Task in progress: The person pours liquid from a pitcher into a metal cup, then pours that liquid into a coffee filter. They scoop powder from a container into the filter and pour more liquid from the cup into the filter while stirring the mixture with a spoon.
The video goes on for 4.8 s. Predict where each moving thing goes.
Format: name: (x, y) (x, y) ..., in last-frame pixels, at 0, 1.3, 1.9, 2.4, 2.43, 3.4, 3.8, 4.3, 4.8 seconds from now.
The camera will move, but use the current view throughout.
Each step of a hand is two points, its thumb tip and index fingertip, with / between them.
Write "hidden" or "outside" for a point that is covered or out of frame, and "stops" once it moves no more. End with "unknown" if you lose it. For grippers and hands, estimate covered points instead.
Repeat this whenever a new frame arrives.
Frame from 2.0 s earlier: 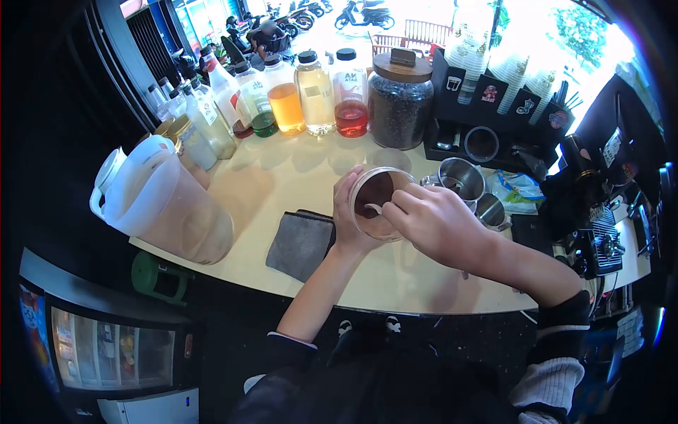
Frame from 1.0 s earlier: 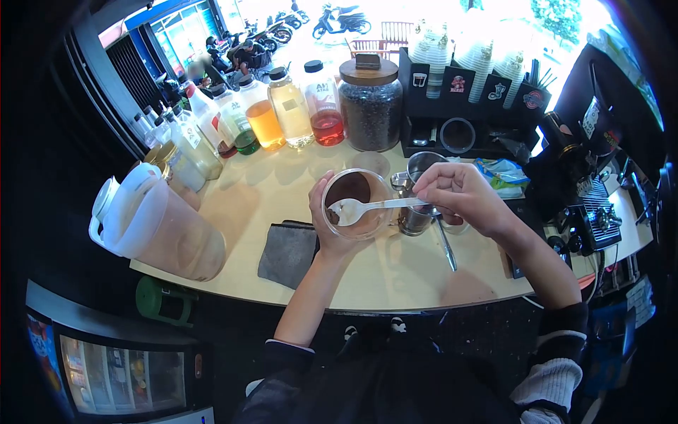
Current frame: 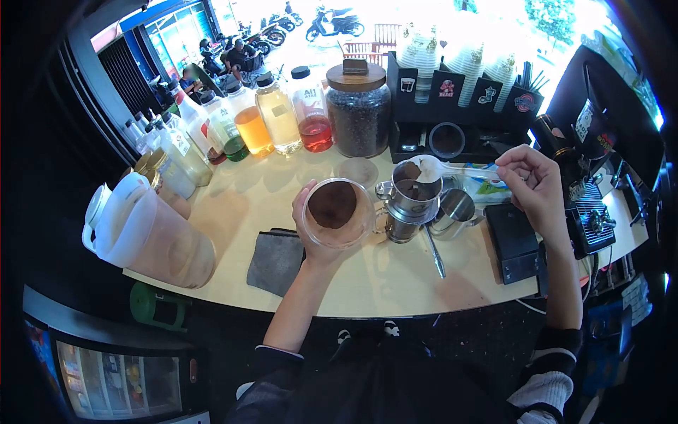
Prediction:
clear plastic jar of coffee powder: (338, 214) (333, 209) (335, 207) (317, 206) (316, 206) (322, 165) stops
white plastic spoon: (453, 170) (342, 174) (343, 207) hidden hidden hidden hidden hidden hidden
small steel pitcher: (452, 213) (452, 213) (452, 213) (452, 213) (452, 213) (452, 213) (452, 213) (490, 209) (509, 175)
left hand: (363, 222)/(317, 189) (363, 221)/(302, 187) (364, 219)/(307, 184) (359, 218)/(293, 184) (357, 217)/(292, 184) (343, 177)/(296, 149) (377, 191)/(370, 177) (380, 197)/(377, 179) (383, 199)/(379, 179)
right hand: (500, 171)/(498, 167) (391, 182)/(388, 174) (400, 200)/(396, 193) (316, 217)/(313, 204) (314, 215)/(311, 203) (477, 195)/(479, 187) (476, 208)/(471, 215) (473, 220)/(470, 229) (507, 173)/(503, 188)

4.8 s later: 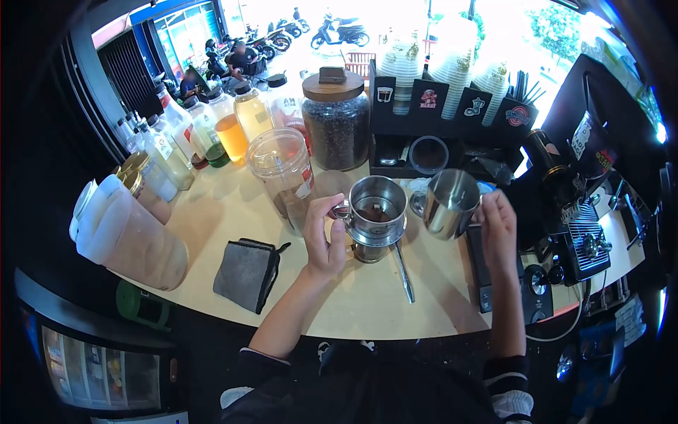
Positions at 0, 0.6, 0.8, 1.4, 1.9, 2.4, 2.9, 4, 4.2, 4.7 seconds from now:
small steel pitcher: (450, 204) (423, 167) (421, 173) (413, 176) (415, 177) (423, 173) (424, 173) (413, 171) (410, 170) (405, 170)
right hand: (487, 193)/(482, 210) (455, 138)/(465, 154) (452, 141)/(464, 156) (437, 153)/(457, 163) (438, 156)/(460, 164) (451, 148)/(466, 158) (447, 151)/(464, 161) (432, 155)/(455, 164) (430, 156)/(450, 164) (419, 156)/(445, 160)

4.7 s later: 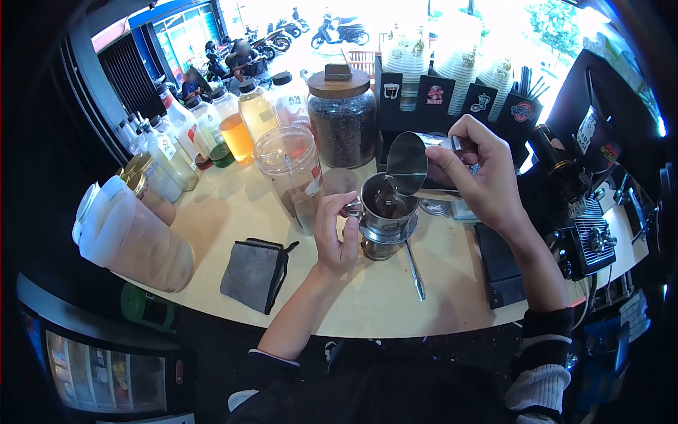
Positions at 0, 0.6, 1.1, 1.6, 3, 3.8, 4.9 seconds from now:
small steel pitcher: (422, 164) (436, 168) (421, 170) (427, 160) (436, 222) stops
left hand: (354, 215)/(351, 194) (348, 214)/(351, 194) (344, 210)/(351, 194) (344, 210)/(351, 194) (341, 207)/(349, 198) (339, 208)/(350, 204) (344, 210)/(342, 193)
right hand: (432, 151)/(457, 155) (453, 150)/(477, 160) (430, 156)/(458, 157) (437, 149)/(465, 153) (459, 218)/(467, 230) (457, 221)/(459, 232) (459, 218)/(457, 228)

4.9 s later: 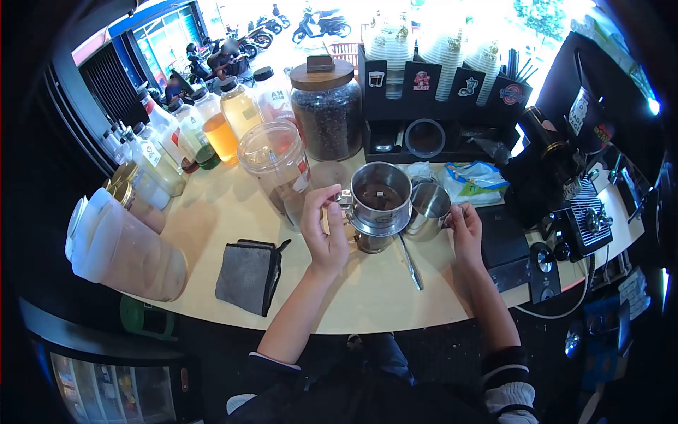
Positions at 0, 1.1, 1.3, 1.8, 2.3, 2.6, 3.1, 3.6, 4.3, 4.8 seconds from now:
small steel pitcher: (427, 209) (415, 154) (408, 152) (418, 146) (410, 158) (403, 158) (411, 150) (420, 157) (407, 150) (443, 161)
right hand: (453, 205)/(452, 215) (429, 133)/(457, 139) (418, 133)/(450, 135) (431, 124)/(461, 130) (423, 136)/(460, 139) (413, 136)/(447, 139) (420, 133)/(452, 133) (431, 139)/(461, 142) (417, 137)/(449, 138) (469, 141)/(482, 155)

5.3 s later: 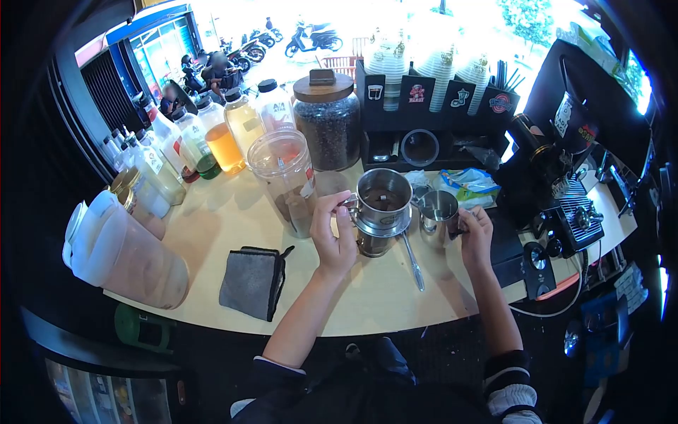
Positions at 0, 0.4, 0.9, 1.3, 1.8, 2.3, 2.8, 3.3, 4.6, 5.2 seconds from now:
long metal spoon: (412, 261) (412, 261) (412, 261) (416, 258) (501, 192) (474, 207) (465, 214) (481, 205) (491, 196) (493, 193)
left hand: (341, 207)/(345, 193) (341, 208)/(344, 193) (340, 208)/(344, 194) (342, 207)/(346, 195) (341, 192)/(347, 196) (357, 195)/(362, 213) (357, 201)/(361, 213) (345, 199)/(355, 214) (353, 195)/(354, 211) (355, 192)/(355, 209)
right hand: (462, 209)/(470, 220) (457, 214)/(459, 224) (424, 261)/(411, 248) (418, 263)/(412, 255) (490, 214)/(482, 206) (437, 239)/(433, 218) (435, 251)/(426, 223) (437, 237)/(433, 216) (459, 199)/(443, 198) (459, 202)/(444, 196)

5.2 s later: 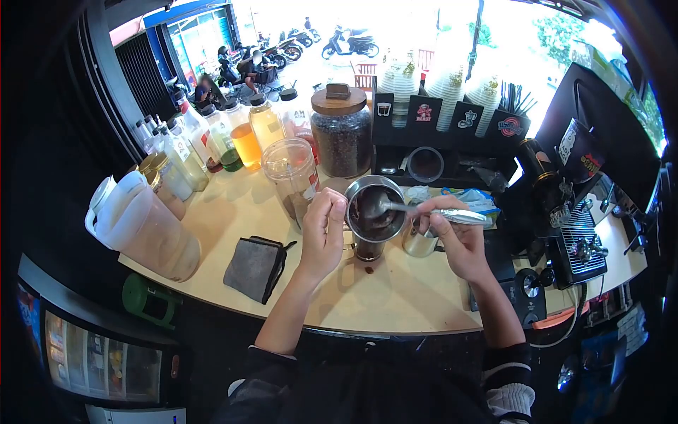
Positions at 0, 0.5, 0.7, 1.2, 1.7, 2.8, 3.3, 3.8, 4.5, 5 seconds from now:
long metal spoon: (424, 211) (422, 214) (425, 214) (419, 209) (420, 207) (422, 211) (416, 223) (405, 230) (400, 233) (405, 225)
left hand: (342, 200)/(342, 214) (343, 199)/(344, 213) (345, 200)/(345, 214) (345, 198)/(346, 213) (343, 200)/(344, 213) (347, 205)/(346, 215) (350, 203)/(347, 213) (346, 201)/(345, 213) (341, 198)/(343, 211) (355, 203)/(349, 211)
right hand: (430, 218)/(417, 211) (429, 217)/(418, 213) (431, 216)/(418, 212) (431, 210)/(417, 209) (434, 203)/(419, 208) (431, 205)/(417, 212) (412, 234)/(412, 214) (405, 243)/(400, 221) (404, 250)/(395, 224) (409, 246)/(403, 222)

